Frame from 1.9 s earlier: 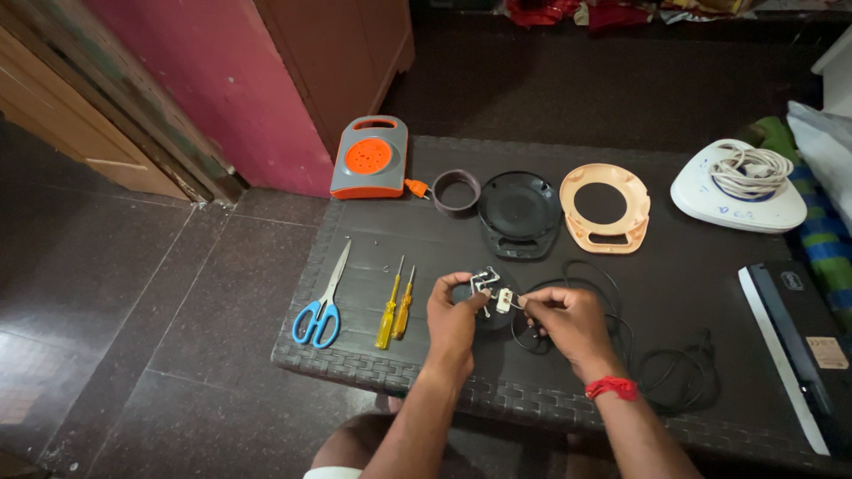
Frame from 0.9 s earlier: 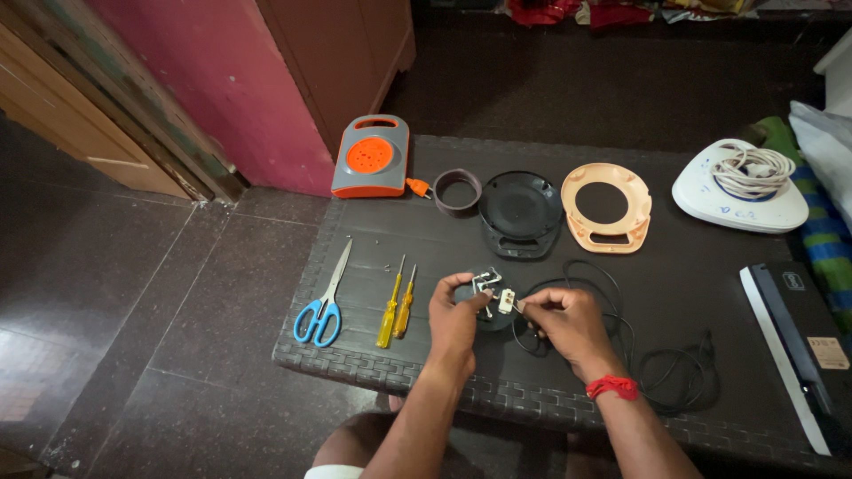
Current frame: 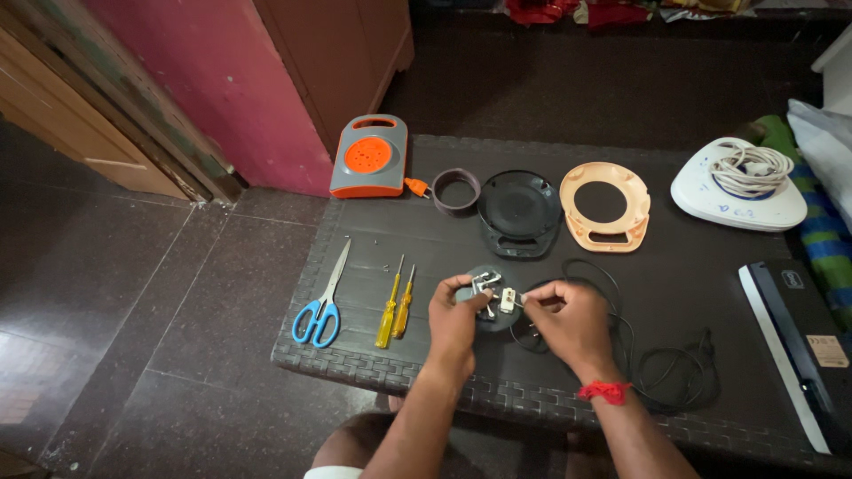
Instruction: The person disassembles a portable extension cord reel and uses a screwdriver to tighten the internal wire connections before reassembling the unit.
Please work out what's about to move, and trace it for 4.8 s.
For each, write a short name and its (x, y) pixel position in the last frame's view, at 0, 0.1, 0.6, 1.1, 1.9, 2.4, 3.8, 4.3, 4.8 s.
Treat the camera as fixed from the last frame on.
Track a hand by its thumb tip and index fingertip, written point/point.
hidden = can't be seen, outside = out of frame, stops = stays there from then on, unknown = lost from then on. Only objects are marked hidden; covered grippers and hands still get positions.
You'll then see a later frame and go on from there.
round black socket plate with terminals: (491, 298) (495, 298) (495, 298) (493, 301) (492, 306) (494, 306) (496, 311) (497, 312) (511, 296)
left hand: (488, 291)/(475, 275) (484, 298)/(471, 281) (483, 296)/(472, 280) (488, 297)/(475, 279) (491, 304)/(480, 286) (498, 306)/(488, 289) (495, 306)/(482, 288) (497, 307)/(487, 287) (501, 314)/(508, 279)
right hand: (528, 302)/(528, 299) (527, 299)/(529, 294) (522, 300)/(529, 297) (522, 298)/(523, 290) (519, 315)/(507, 304) (516, 312)/(512, 303) (524, 314)/(516, 300) (528, 311)/(524, 307) (543, 315)/(533, 303)

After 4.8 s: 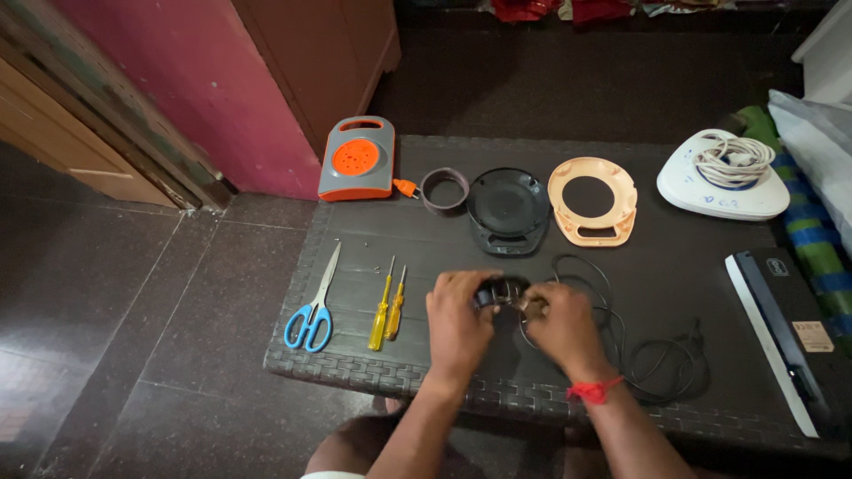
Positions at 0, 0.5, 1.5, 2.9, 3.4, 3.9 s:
round black socket plate with terminals: (501, 291) (498, 285) (494, 293) (477, 317) stops
brown plastic spool ring: (445, 192) (445, 192) (445, 192) (445, 192) (445, 192) (440, 208)
left hand: (491, 309)/(496, 274) (482, 308)/(495, 277) (498, 303)/(480, 286) (449, 297)/(449, 270) (426, 277)/(424, 262) (430, 292)/(430, 272)
right hand: (533, 310)/(523, 298) (535, 292)/(530, 295) (516, 293)/(517, 274) (567, 293)/(563, 276) (471, 286)/(473, 256) (444, 236)/(441, 224)

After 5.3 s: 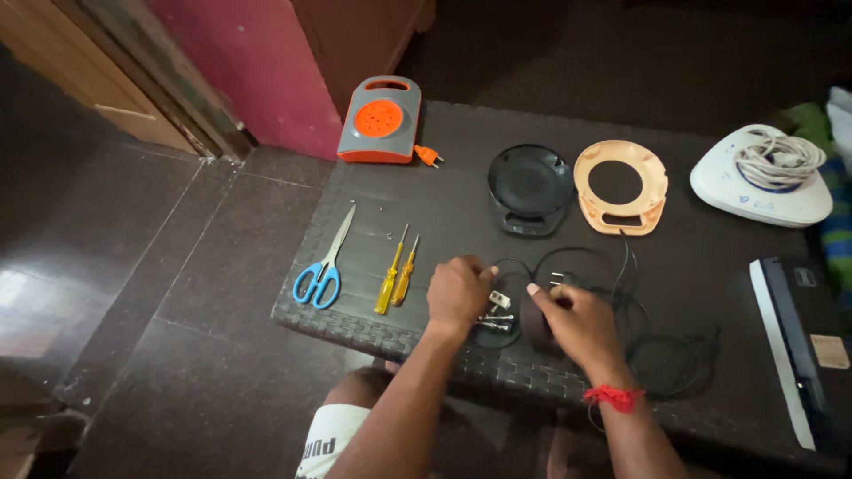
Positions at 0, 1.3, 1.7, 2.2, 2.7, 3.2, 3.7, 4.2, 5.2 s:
round black socket plate with terminals: (497, 315) (507, 293) (509, 284) (519, 284) (502, 277) (503, 245) (498, 269) (463, 271) (504, 271)
brown plastic spool ring: (535, 321) (526, 294) (525, 285) (523, 285) (505, 277) (506, 245) (500, 265) (471, 270) (505, 272)
black power cord with plug: (631, 326) (631, 326) (631, 326) (631, 326) (653, 328) (640, 318) (643, 325) (618, 325) (641, 335)
left hand: (494, 269)/(481, 274) (503, 263)/(506, 279) (506, 253)/(519, 271) (514, 265)/(520, 249) (485, 240)/(511, 244) (468, 228)/(481, 203) (498, 227)/(493, 245) (428, 221)/(452, 237) (473, 228)/(495, 239)
right hand: (532, 291)/(544, 307) (509, 320)/(542, 256) (512, 318)/(544, 247) (545, 273)/(559, 242) (553, 280)/(547, 263) (525, 259)/(540, 224) (519, 273)/(521, 232) (512, 287)/(502, 258) (523, 277)/(530, 234)

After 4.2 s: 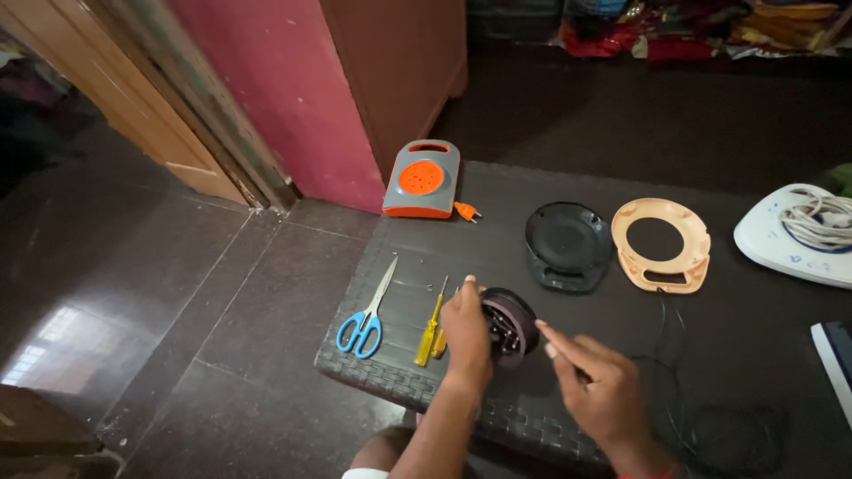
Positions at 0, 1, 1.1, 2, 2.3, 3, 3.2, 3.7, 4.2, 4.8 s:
round black socket plate with terminals: (503, 329) (545, 330) (540, 330) (497, 428) (455, 464) (509, 422) (526, 410) (547, 384) (576, 437) (538, 436)
brown plastic spool ring: (511, 327) (547, 331) (541, 332) (502, 429) (461, 465) (523, 426) (535, 412) (556, 386) (587, 438) (547, 429)
black power cord with plug: (671, 392) (696, 403) (694, 402) (658, 418) (688, 393) outside outside outside outside outside
left hand: (468, 279)/(491, 295) (512, 286)/(534, 297) (539, 304)/(536, 283) (485, 378)/(499, 360) (440, 411)/(454, 386) (496, 368)/(533, 366) (511, 360)/(539, 353) (504, 355)/(545, 350) (535, 392)/(559, 389) (498, 341)/(512, 380)
right hand: (555, 347)/(544, 318) (566, 337)/(570, 294) (556, 341)/(562, 300) (722, 406)/(721, 418) (777, 398)/(773, 395) (621, 463)/(609, 401) (605, 453)/(592, 409) (573, 473)/(619, 409) outside/(646, 402) outside/(593, 446)

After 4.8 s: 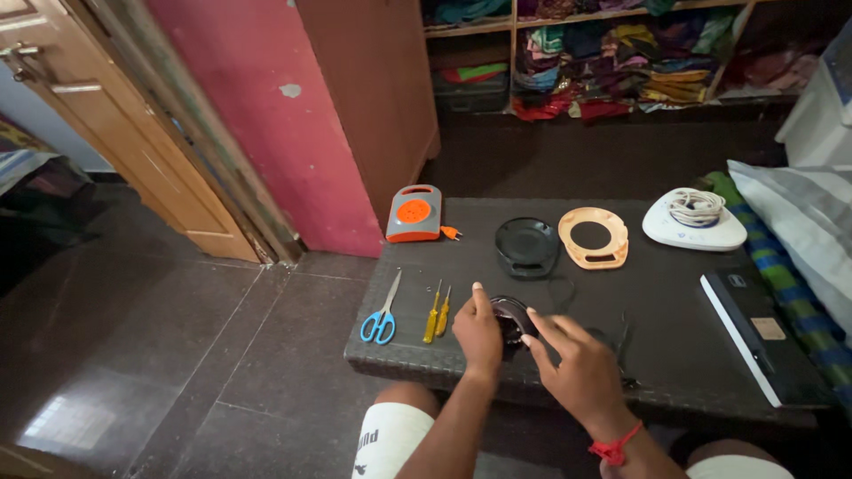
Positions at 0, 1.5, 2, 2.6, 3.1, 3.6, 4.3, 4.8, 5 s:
round black socket plate with terminals: (509, 327) (515, 330) (506, 329) (508, 321) (464, 304) (517, 345) (466, 317) (391, 307) (442, 315)
brown plastic spool ring: (513, 322) (517, 327) (511, 323) (511, 318) (473, 300) (527, 345) (477, 316) (402, 302) (452, 312)
black power cord with plug: (599, 326) (602, 334) (590, 317) (559, 297) (570, 310) (585, 318) (555, 305) (697, 253) (597, 292)
left hand: (480, 284)/(492, 312) (482, 298)/(505, 304) (472, 288)/(491, 297) (483, 285)/(498, 300) (429, 275)/(454, 279) (517, 289)/(550, 316) (459, 268)/(486, 283) (350, 277)/(381, 279) (409, 276)/(438, 287)
right hand: (527, 338)/(533, 310) (535, 342)/(534, 301) (524, 342)/(524, 305) (512, 333)/(509, 293) (587, 315)/(576, 303) (605, 311)/(600, 319) (616, 298)/(608, 286) (801, 201)/(793, 186) (659, 261)/(658, 213)

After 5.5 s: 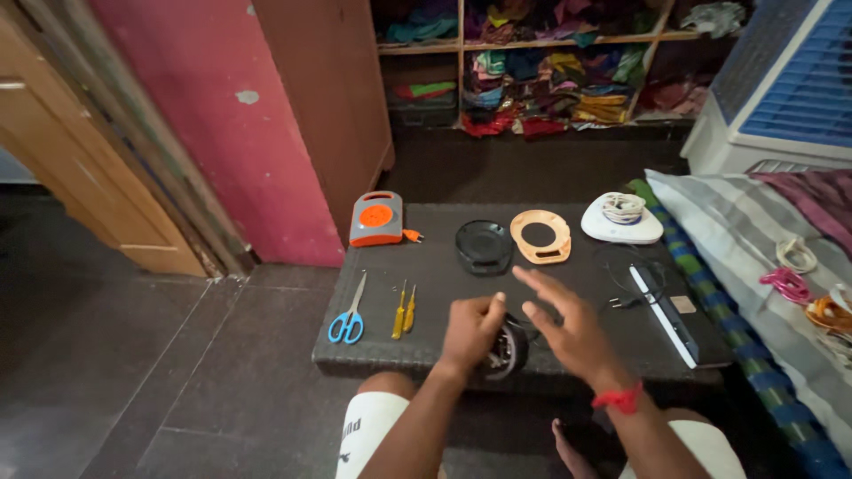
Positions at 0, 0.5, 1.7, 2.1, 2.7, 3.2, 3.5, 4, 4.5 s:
round black socket plate with terminals: (499, 350) (498, 345) (466, 322) (510, 314) (484, 338) (471, 327) (477, 333) (467, 329) (459, 325)
brown plastic spool ring: (507, 349) (503, 342) (468, 321) (509, 315) (489, 336) (480, 327) (484, 333) (471, 329) (462, 324)
black power cord with plug: (628, 283) (618, 295) (573, 305) (589, 299) (582, 304) stops
left hand: (501, 295)/(493, 319) (492, 287)/(488, 314) (444, 293)/(462, 283) (484, 301)/(486, 288) (481, 293)/(490, 299) (453, 289)/(474, 308) (457, 292)/(478, 310) (438, 296)/(463, 310) (426, 311)/(461, 313)
right hand: (528, 305)/(521, 273) (514, 345)/(512, 313) (476, 328)/(478, 290) (529, 307)/(517, 304) (489, 322)/(488, 297) (493, 335)/(494, 295) (502, 337)/(496, 300) (495, 328)/(489, 303) (462, 344)/(481, 294)

